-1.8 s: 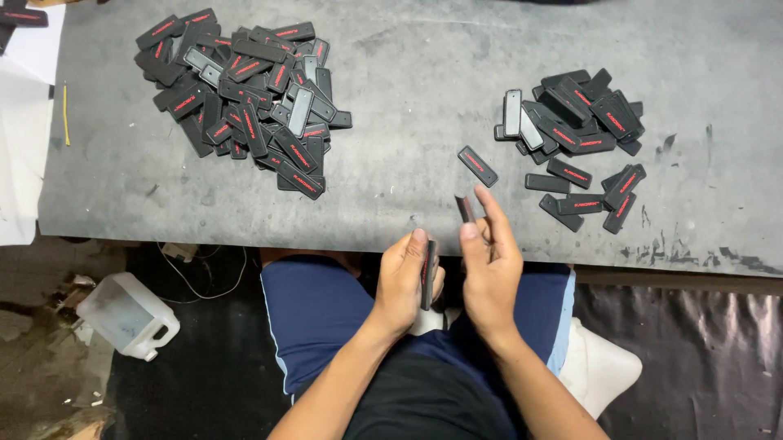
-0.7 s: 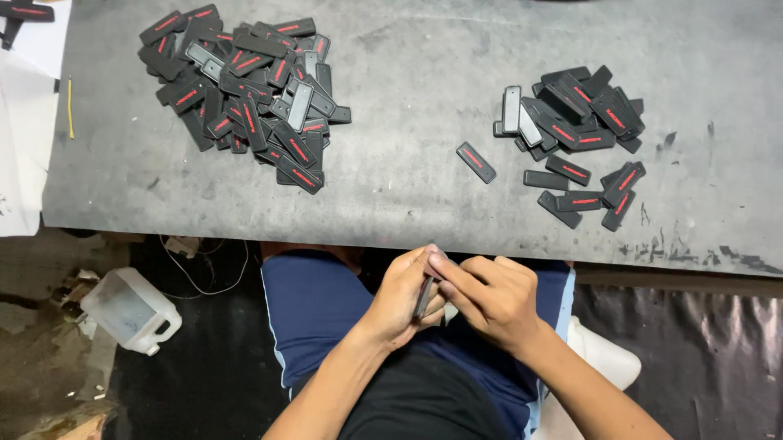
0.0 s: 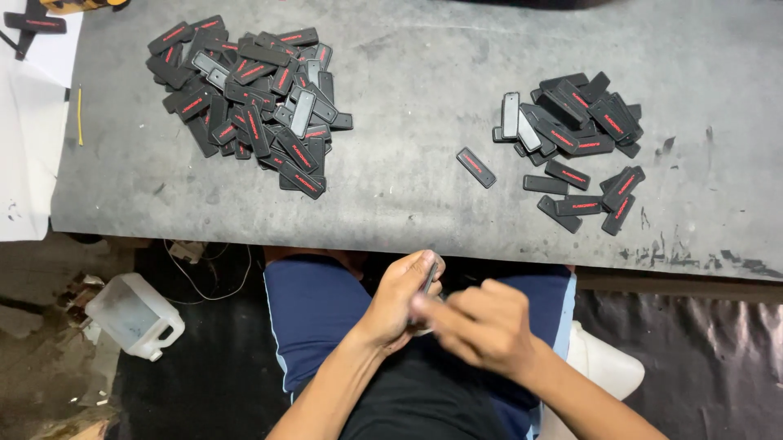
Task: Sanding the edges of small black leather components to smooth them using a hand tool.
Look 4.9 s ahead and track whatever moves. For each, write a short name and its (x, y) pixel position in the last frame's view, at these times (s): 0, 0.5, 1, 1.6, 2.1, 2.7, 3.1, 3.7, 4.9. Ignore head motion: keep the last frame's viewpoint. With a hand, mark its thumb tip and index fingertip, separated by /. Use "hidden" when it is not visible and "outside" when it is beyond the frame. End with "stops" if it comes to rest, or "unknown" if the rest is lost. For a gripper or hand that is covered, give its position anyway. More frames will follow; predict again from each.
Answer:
black leather tag with red lettering: (427, 284) (423, 288) (422, 289) (415, 299) (418, 297) (425, 295) (423, 305) (421, 300) (421, 281)
brown sandpaper strip: (432, 295) (423, 317) (423, 318) (438, 276) (437, 269) (425, 318) (443, 270) (475, 234) (454, 280)
left hand: (428, 256)/(433, 280) (428, 256)/(432, 280) (427, 256)/(434, 279) (424, 251)/(432, 276) (425, 253)/(427, 277) (429, 261)/(435, 285) (430, 257)/(433, 284) (429, 256)/(431, 284) (435, 280)/(437, 282)
right hand: (436, 323)/(419, 303) (420, 332)/(405, 315) (421, 340)/(405, 316) (436, 299)/(423, 276) (439, 290)/(431, 268) (422, 330)/(408, 316) (446, 287)/(435, 265) (452, 252)/(461, 201) (462, 300)/(454, 268)

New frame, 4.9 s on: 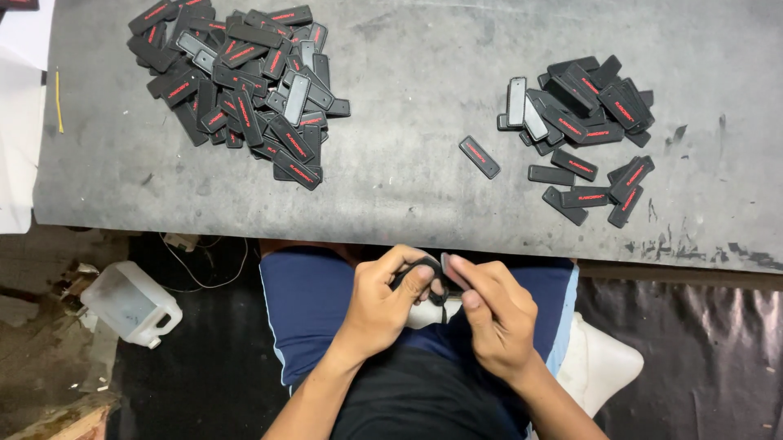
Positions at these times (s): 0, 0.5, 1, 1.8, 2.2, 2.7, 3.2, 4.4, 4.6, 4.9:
black leather tag with red lettering: (420, 271) (418, 277) (416, 275) (408, 266) (420, 281) (395, 268) (408, 273) (411, 285) (416, 285) (405, 281)
brown sandpaper strip: (454, 271) (438, 266) (437, 265) (438, 271) (436, 268) (486, 279) (474, 266) (420, 271) (424, 263) (418, 257)
left hand: (434, 271)/(435, 273) (433, 280)/(441, 277) (432, 276)/(440, 268) (421, 268)/(427, 264) (439, 285)/(441, 288) (398, 269)/(407, 275) (423, 284)/(417, 264) (412, 239)/(429, 259) (416, 239)/(430, 262) (406, 234)/(422, 264)
right hand: (461, 291)/(454, 258) (446, 288)/(435, 258) (446, 287)/(435, 257) (445, 292)/(433, 261) (447, 289)/(434, 260) (464, 296)/(468, 247) (445, 285)/(467, 231) (430, 286)/(417, 263) (434, 279)/(421, 253) (430, 270)/(415, 241)

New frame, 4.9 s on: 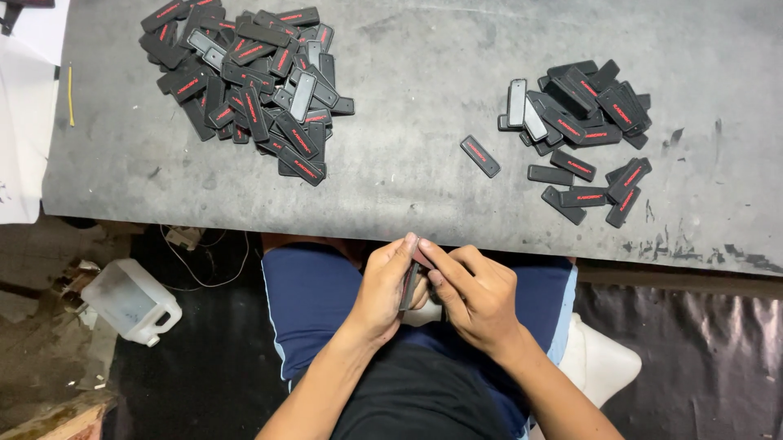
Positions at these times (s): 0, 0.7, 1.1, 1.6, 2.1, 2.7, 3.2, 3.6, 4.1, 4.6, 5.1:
black leather tag with red lettering: (409, 281) (418, 277) (421, 300) (420, 280) (421, 274) (417, 279) (419, 277) (417, 289) (415, 272) (416, 277) (418, 280)
brown sandpaper strip: (422, 255) (421, 306) (454, 262) (424, 305) (427, 300) (418, 310) (419, 309) (436, 269) (423, 291) (419, 303) (421, 310)
left hand: (410, 235)/(425, 264) (418, 245)/(425, 275) (425, 253)/(429, 287) (422, 247)/(426, 274) (422, 239)/(427, 269) (420, 242)/(425, 272) (422, 240)/(428, 270) (422, 239)/(431, 267) (416, 236)/(425, 265) (417, 241)/(423, 272) (419, 243)/(427, 273)
right hand: (434, 269)/(419, 240) (432, 312)/(414, 287) (463, 278)/(459, 253) (424, 320)/(410, 306) (431, 316)/(414, 301) (422, 329)/(402, 312) (422, 332)/(405, 310) (434, 302)/(419, 281) (427, 307)/(415, 289) (424, 333)/(408, 302) (423, 328)/(406, 309)

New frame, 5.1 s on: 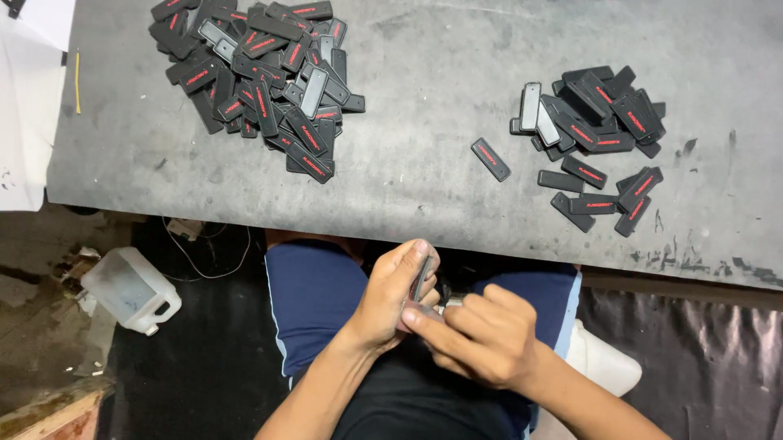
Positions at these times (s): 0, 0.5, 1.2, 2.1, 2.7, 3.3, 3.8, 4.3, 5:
black leather tag with red lettering: (420, 282) (416, 298) (412, 294) (423, 282) (422, 282) (410, 267) (411, 266) (420, 275) (409, 296)
brown sandpaper strip: (423, 313) (429, 295) (487, 223) (446, 269) (442, 269) (441, 271) (443, 267) (442, 266) (439, 242)
left hand: (422, 246)/(429, 275) (422, 245)/(429, 279) (415, 239)/(418, 279) (440, 286)/(445, 280) (442, 287)/(446, 280) (422, 271)/(426, 266) (423, 270)/(429, 263) (444, 280)/(446, 274) (407, 258)/(419, 295)
right hand: (425, 330)/(408, 312) (436, 318)/(418, 289) (487, 244)/(488, 203) (446, 291)/(442, 264) (446, 290)/(440, 262) (443, 293)/(435, 266) (442, 290)/(437, 261) (444, 285)/(440, 257) (448, 260)/(435, 235)

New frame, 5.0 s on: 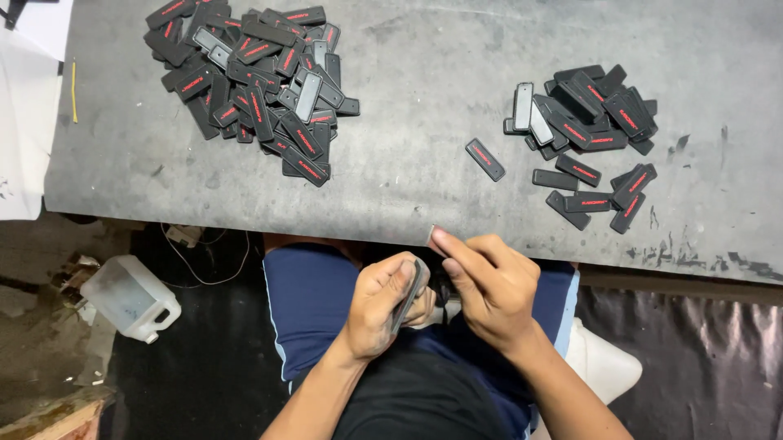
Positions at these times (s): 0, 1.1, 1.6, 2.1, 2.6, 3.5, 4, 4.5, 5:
black leather tag with red lettering: (409, 296) (415, 277) (441, 272) (440, 271) (419, 218) (279, 107) stops
black leather tag with red lettering: (485, 160) (485, 160) (485, 160) (485, 160) (485, 160) (484, 170) (430, 276) (429, 297) (432, 307)
brown sandpaper strip: (438, 242) (471, 256) (491, 244) (478, 245) (468, 208) (515, 175) (472, 250) (430, 284) (430, 303)
left hand: (407, 258)/(419, 295) (431, 283)/(431, 270) (444, 297)/(438, 262) (434, 289)/(431, 260) (344, 228)/(364, 247) (413, 199)/(425, 210) (412, 198)/(422, 227) (427, 210)/(439, 245) (433, 222)/(441, 260)
right hand: (448, 260)/(434, 234) (474, 272)/(470, 245) (477, 269)/(478, 220) (470, 275)/(461, 236) (446, 225)/(451, 202) (488, 184)/(525, 150) (461, 267)/(469, 225) (430, 308)/(414, 282) (433, 329)/(415, 302)

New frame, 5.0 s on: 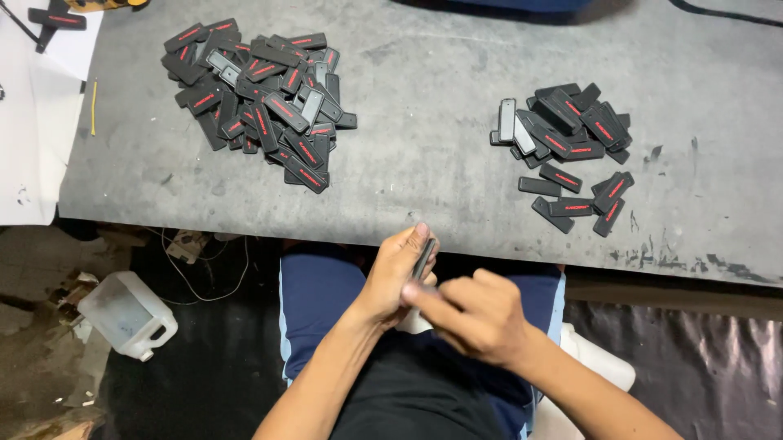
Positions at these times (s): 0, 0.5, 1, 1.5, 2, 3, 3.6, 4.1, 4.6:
black leather tag with red lettering: (422, 263) (421, 266) (420, 265) (420, 263) (414, 278) stops
brown sandpaper strip: (422, 291) (420, 298) (420, 295) (423, 281) (435, 263) (433, 257) (409, 308) (410, 308) (474, 252)
left hand: (424, 222)/(431, 258) (422, 221)/(431, 259) (422, 220)/(428, 259) (423, 222)/(430, 262) (418, 234)/(432, 262) (417, 230)/(424, 268) (418, 232)/(426, 271) (417, 234)/(425, 273) (402, 238)/(420, 270)
right hand: (425, 314)/(408, 290) (424, 320)/(404, 299) (425, 316)/(405, 294) (433, 300)/(413, 282) (436, 283)/(421, 262) (435, 282)/(422, 257) (415, 324)/(396, 310) (416, 318)/(395, 311) (452, 261)/(470, 210)

